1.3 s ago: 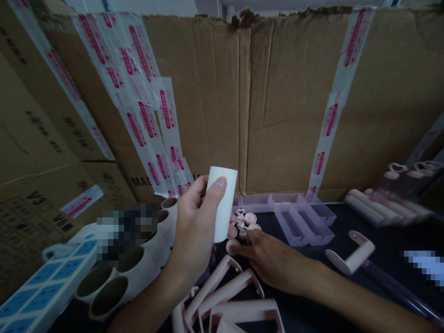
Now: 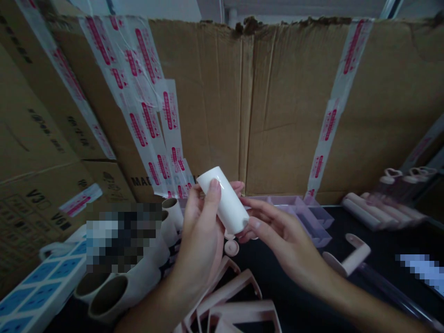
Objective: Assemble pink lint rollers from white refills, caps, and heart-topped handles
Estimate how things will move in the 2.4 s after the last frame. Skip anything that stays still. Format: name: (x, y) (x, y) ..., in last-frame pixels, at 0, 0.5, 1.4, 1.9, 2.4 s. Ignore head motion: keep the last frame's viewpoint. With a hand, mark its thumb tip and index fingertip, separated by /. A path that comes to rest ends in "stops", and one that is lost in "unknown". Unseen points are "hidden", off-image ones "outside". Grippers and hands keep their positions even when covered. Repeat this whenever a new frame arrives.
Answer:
white lint roller refill: (223, 200) (226, 199) (221, 200) (219, 194) (221, 191)
round pink end cap: hidden hidden (258, 221) (256, 216) (272, 218)
left hand: (218, 180)/(220, 181) (218, 183)/(223, 181) (212, 187)/(221, 183) (215, 178)/(218, 177) (219, 178)/(216, 174)
right hand: (249, 220)/(239, 202) (249, 224)/(239, 206) (259, 222)/(258, 210) (258, 217)/(255, 212) (260, 220)/(259, 224)

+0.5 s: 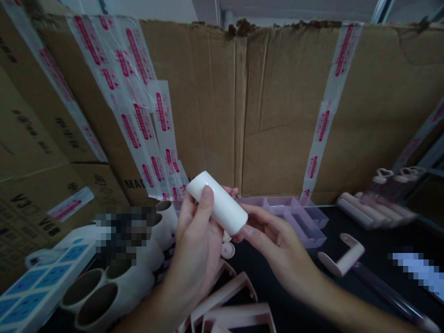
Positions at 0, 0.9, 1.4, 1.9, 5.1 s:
white lint roller refill: (218, 203) (213, 204) (210, 199) (212, 195) hidden
round pink end cap: hidden (250, 225) (247, 221) (264, 222) hidden
pink roller frame with heart-topped handle: (350, 258) (350, 258) (350, 258) (350, 258) outside
left hand: (210, 187)/(214, 185) (204, 191)/(214, 186) (206, 182)/(210, 181) (209, 182)/(207, 178) unknown
right hand: (241, 229)/(231, 210) (251, 227)/(250, 213) (249, 222)/(247, 216) (252, 225)/(251, 228) unknown

